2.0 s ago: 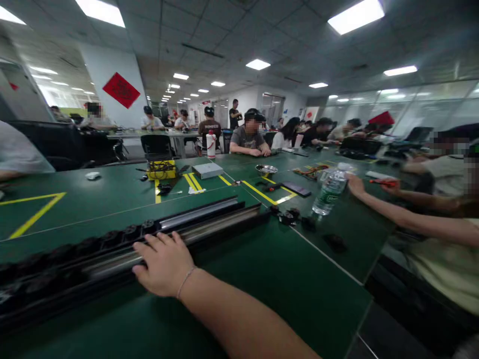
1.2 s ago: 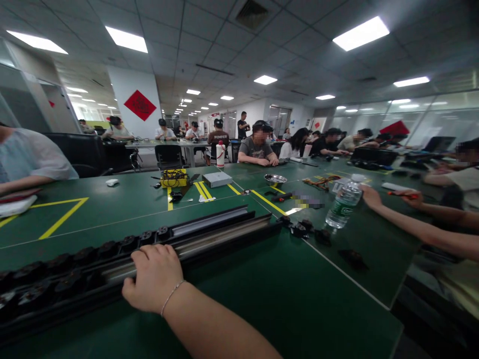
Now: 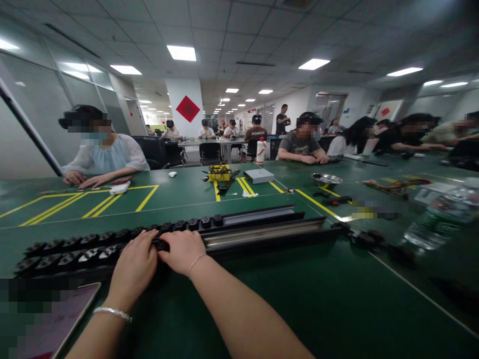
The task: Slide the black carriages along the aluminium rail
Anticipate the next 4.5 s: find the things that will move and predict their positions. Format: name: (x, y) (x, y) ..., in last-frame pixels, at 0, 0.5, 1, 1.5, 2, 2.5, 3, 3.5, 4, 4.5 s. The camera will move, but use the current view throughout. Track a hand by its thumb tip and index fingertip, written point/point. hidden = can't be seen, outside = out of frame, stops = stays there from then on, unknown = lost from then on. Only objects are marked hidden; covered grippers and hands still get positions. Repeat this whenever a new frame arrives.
black carriage block: (161, 244) (166, 245) (168, 244) (171, 242) (171, 242) (171, 243) (172, 243) (174, 243) stops
left hand: (154, 243)/(160, 230) (160, 250)/(166, 240) (161, 251)/(168, 240) (170, 247)/(169, 231) (173, 249)/(171, 240) (173, 254)/(174, 240) stops
right hand: (157, 252)/(162, 238) (163, 249)/(166, 240) (165, 250)/(168, 241) (170, 248)/(171, 241) (173, 246)/(172, 240) (170, 249)/(174, 242) (169, 249)/(174, 242) (171, 248)/(176, 240) stops

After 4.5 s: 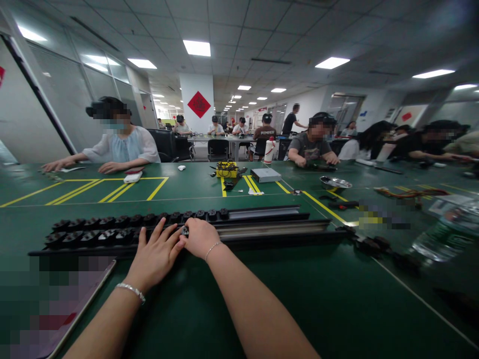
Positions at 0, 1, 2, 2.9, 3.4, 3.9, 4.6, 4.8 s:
black carriage block: (185, 231) (189, 232) (191, 233) (193, 232) stops
left hand: (183, 244)/(184, 230) (191, 243)/(189, 230) (196, 250)/(190, 232) (193, 249)/(188, 235) stops
right hand: (181, 236)/(186, 229) (187, 236)/(190, 230) (193, 245)/(194, 225) (200, 249)/(199, 231) (216, 250)/(211, 232) stops

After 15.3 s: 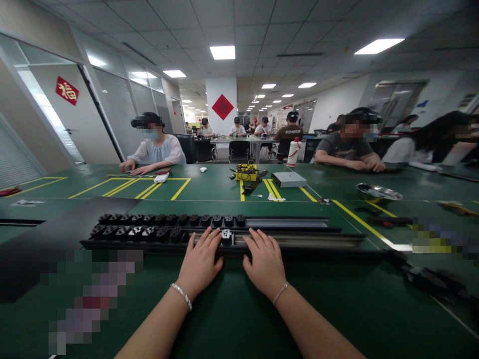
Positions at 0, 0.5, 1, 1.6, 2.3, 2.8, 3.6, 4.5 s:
black carriage block: (226, 236) (230, 237) (233, 237) (233, 237) stops

